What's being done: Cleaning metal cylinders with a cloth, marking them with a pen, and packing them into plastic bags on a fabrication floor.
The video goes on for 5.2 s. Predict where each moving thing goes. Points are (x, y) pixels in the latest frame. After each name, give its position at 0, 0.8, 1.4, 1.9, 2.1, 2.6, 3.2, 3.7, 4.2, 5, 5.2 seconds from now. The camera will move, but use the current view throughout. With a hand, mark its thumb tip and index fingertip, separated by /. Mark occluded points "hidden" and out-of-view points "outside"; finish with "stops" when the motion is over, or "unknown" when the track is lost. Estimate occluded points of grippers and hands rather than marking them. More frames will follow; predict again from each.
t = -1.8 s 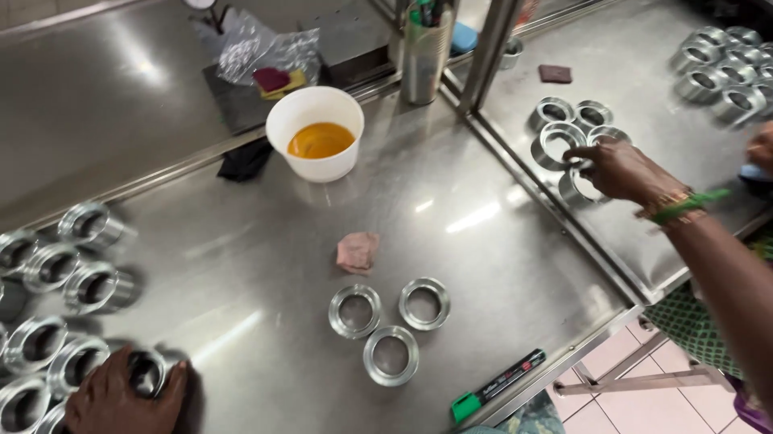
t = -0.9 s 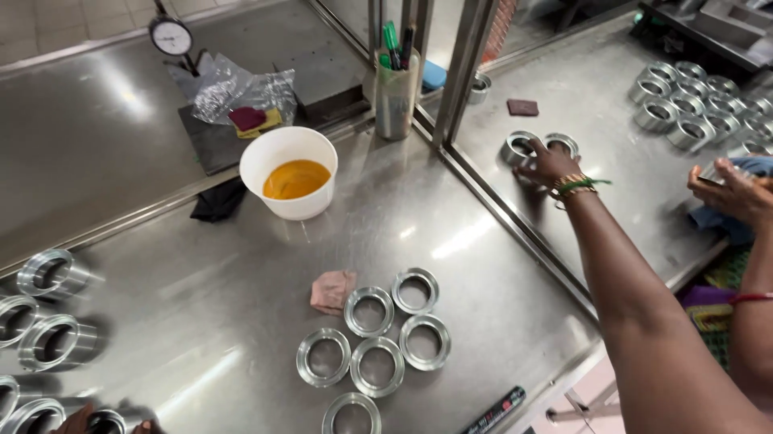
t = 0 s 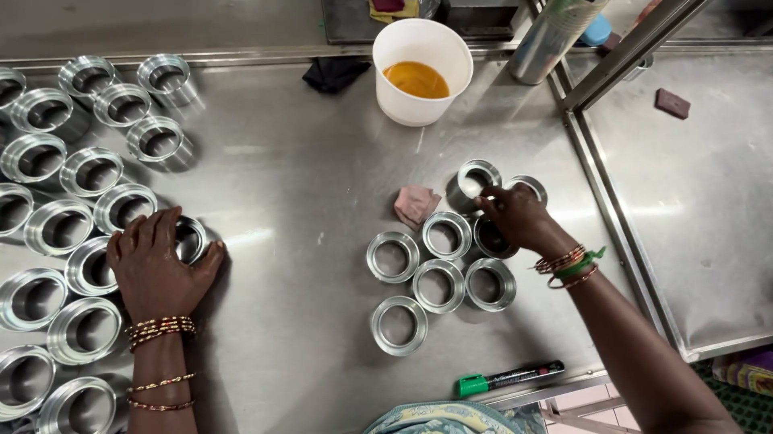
steel cylinder: (476, 182) (460, 193) stops
steel cylinder: (524, 193) (506, 198) stops
black and green marker pen: (512, 377) (502, 366) (482, 309) (607, 177) (509, 182) (494, 184) (565, 176) (559, 221) (520, 257) (409, 252) (430, 206)
green marker cap: (471, 386) (459, 370) (432, 346) (327, 350) (284, 343) (238, 372) (254, 365) (254, 359) (259, 359) (251, 363) (247, 366)
left hand: (217, 247)/(176, 217) (391, 346)/(378, 276) (465, 360)/(434, 338) (372, 353)/(333, 366) (325, 333)/(296, 360) (276, 349)/(249, 384) (290, 341)/(266, 374) (290, 339)/(267, 368) (294, 339)/(271, 369) (284, 343)/(259, 375) (279, 344)/(255, 376)
right hand: (479, 203)/(485, 195) (524, 377)/(513, 359) (469, 308)/(458, 314) (603, 159)/(579, 187) (499, 171)/(492, 195) (480, 181)/(481, 202) (556, 166)/(552, 187) (556, 208)/(551, 229) (510, 246)/(504, 271) (395, 257)/(411, 283) (415, 205)/(418, 230)

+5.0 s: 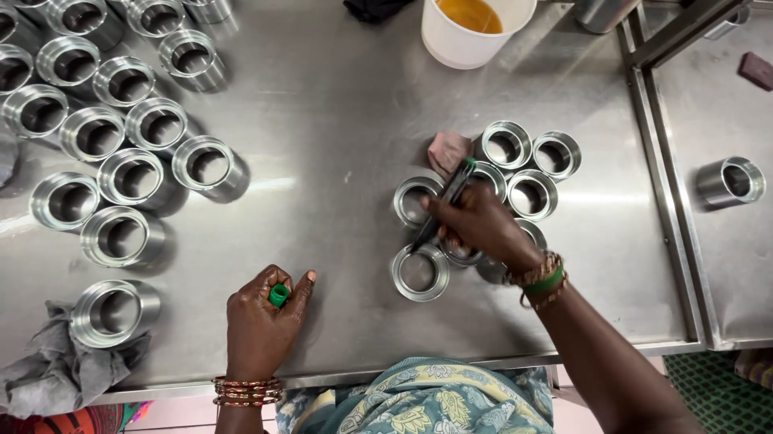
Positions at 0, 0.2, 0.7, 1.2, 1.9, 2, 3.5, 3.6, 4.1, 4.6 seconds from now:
steel cylinder: (419, 271) (419, 271) (419, 271) (419, 271) (419, 271) (419, 271) (419, 271) (419, 271) (419, 271) (383, 258)
black and green marker pen: (443, 204) (470, 155) (457, 183) (397, 248) (547, 86) (572, 80) hidden hidden hidden (596, 101)
green marker cap: (279, 294) (275, 297) (310, 297) (345, 297) (540, 134) (565, 122) hidden hidden hidden (595, 133)
small pink cloth: (448, 152) (448, 152) (448, 152) (448, 152) (448, 152) (448, 152) outside outside outside (460, 162)
left hand: (312, 279)/(286, 305) (307, 279)/(283, 306) (304, 269)/(306, 305) (311, 273)/(362, 292) (305, 247)/(314, 206) (278, 252)/(287, 222) (216, 286)/(233, 283) (235, 285)/(241, 282) (411, 318)/(380, 253) (400, 293)/(378, 226)
right hand: (429, 205)/(442, 233) (456, 151)/(457, 178) (446, 176)/(448, 201) (376, 248)/(386, 263) (548, 53)/(535, 107) (571, 41)/(565, 89) outside outside outside (456, 177)/(440, 171)

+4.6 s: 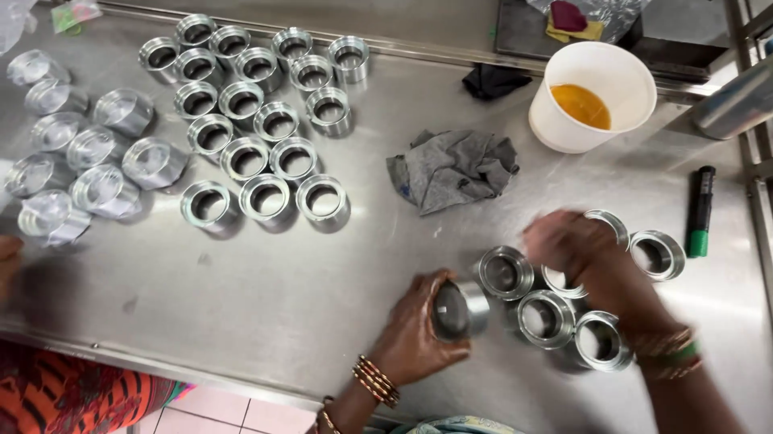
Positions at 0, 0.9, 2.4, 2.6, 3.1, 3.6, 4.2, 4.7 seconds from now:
steel cylinder: (459, 310) (317, 286) (210, 269) stops
steel cylinder: (545, 318) (545, 318) (545, 318) (552, 308) (506, 315) (344, 259) (332, 245) (332, 245)
steel cylinder: (560, 277) (560, 277) (560, 277) (560, 277) (560, 277) (560, 277) (535, 298) (497, 300)
small pink cloth: (550, 237) (573, 270) (659, 283) (647, 293) (506, 310) (638, 293) (559, 284) (527, 321)
left hand: (466, 348)/(456, 278) (344, 310)/(335, 251) (467, 308)/(445, 249) (548, 346)/(528, 273) (485, 297)/(449, 299) (409, 295)/(400, 234) (508, 324)/(537, 274) (513, 328)/(501, 273)
right hand: (543, 250)/(527, 240) (600, 257)/(579, 237) (680, 274)/(669, 257) (673, 287)/(657, 263) (526, 283)/(488, 274) (664, 283)/(642, 261) (583, 294)/(562, 265) (529, 291)/(507, 277)

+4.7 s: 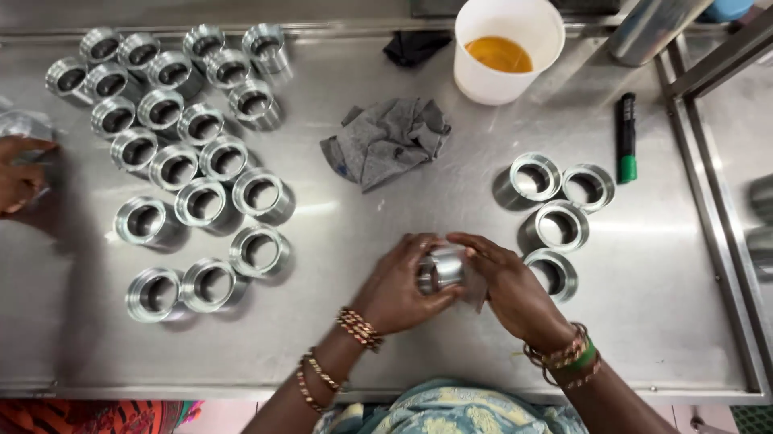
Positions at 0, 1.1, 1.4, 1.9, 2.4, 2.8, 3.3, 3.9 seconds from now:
steel cylinder: (550, 275) (448, 266) (441, 268) (383, 244) (344, 221) stops
steel cylinder: (442, 270) hidden hidden (296, 243) stops
steel cylinder: (559, 227) (559, 227) (559, 227) (559, 227) (564, 264) (498, 276) (457, 237) (388, 199)
steel cylinder: (533, 177) (533, 177) (533, 177) (533, 177) (533, 177) (533, 177) (533, 177) (548, 254)
small pink cloth: (475, 285) hidden hidden (543, 259) (687, 263) (642, 267) (595, 272) (571, 272)
left hand: (458, 295)/(441, 243) (452, 288)/(460, 244) (465, 275)/(447, 263) (432, 258)/(408, 214) (588, 282)/(554, 228) (516, 277)/(491, 242) (468, 263)/(462, 203) (525, 284)/(569, 255)
right hand: (467, 256)/(449, 246) (500, 237)/(473, 229) (500, 239)/(472, 241) (578, 248)/(547, 230) (712, 249)/(695, 229) (535, 251)/(502, 243) (631, 259)/(600, 239) (601, 262)/(587, 237)

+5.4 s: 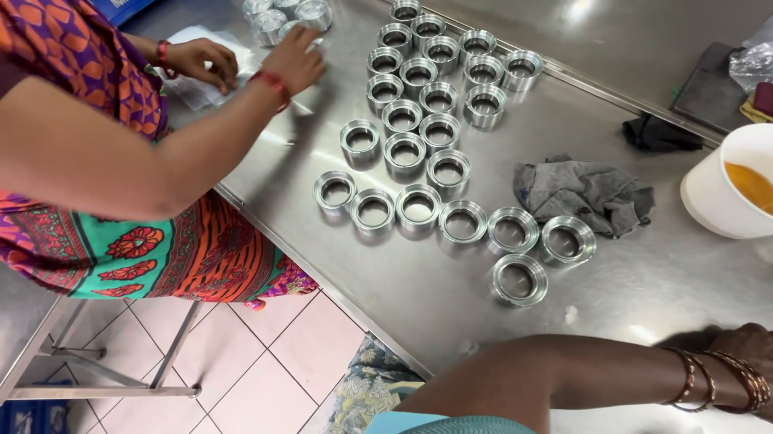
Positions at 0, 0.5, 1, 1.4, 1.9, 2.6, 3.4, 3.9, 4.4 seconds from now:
steel cylinder: (418, 207) (418, 207) (418, 207) (418, 207) (415, 189) (362, 149) (368, 127) stops
steel cylinder: (512, 230) (512, 230) (512, 230) (512, 230) (503, 176) (482, 108) stops
steel cylinder: (463, 224) (463, 224) (463, 224) (463, 224) (466, 205) (437, 126) (440, 105) stops
steel cylinder: (518, 278) (518, 278) (518, 278) (518, 278) (419, 205) (397, 138) (408, 132) stops
steel cylinder: hidden (683, 381) (623, 324) (556, 296) (472, 245) (451, 157) (452, 140) stops
small pink cloth: hidden hidden (709, 414) outside stops
grey rag: (585, 197) (585, 197) (585, 197) (585, 197) (585, 197) (596, 198) (537, 229) (549, 226) (537, 212)

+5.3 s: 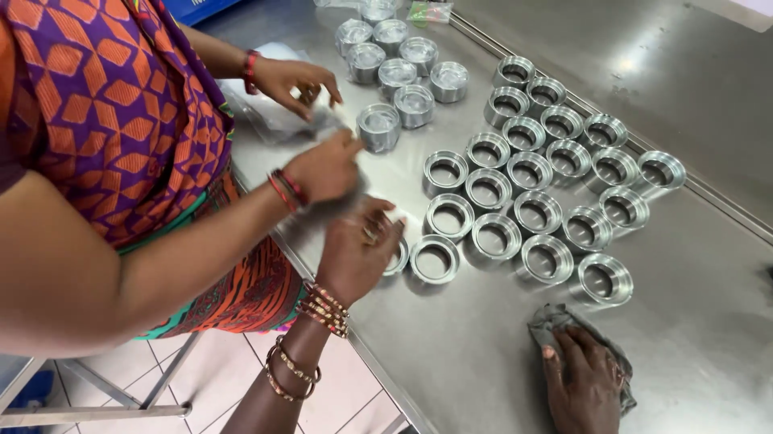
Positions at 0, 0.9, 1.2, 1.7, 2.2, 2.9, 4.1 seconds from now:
grey rag: (580, 347) (583, 350) (582, 349) (595, 339) stops
bunch of clear plastic bags: hidden (304, 79) (304, 79) (304, 79) (406, 164) (509, 368) (511, 362)
left hand: (397, 219)/(388, 210) (362, 121)/(346, 109) (366, 159)/(342, 154) (369, 209)/(349, 188) (316, 197)/(330, 201) (437, 333)/(428, 312) (526, 398)/(523, 397)
right hand: (554, 346)/(568, 330) (559, 359)/(569, 346) (557, 356)/(567, 344) (440, 222)/(471, 162) (435, 177)/(447, 172) (521, 368)/(550, 364) (571, 283)/(616, 255)

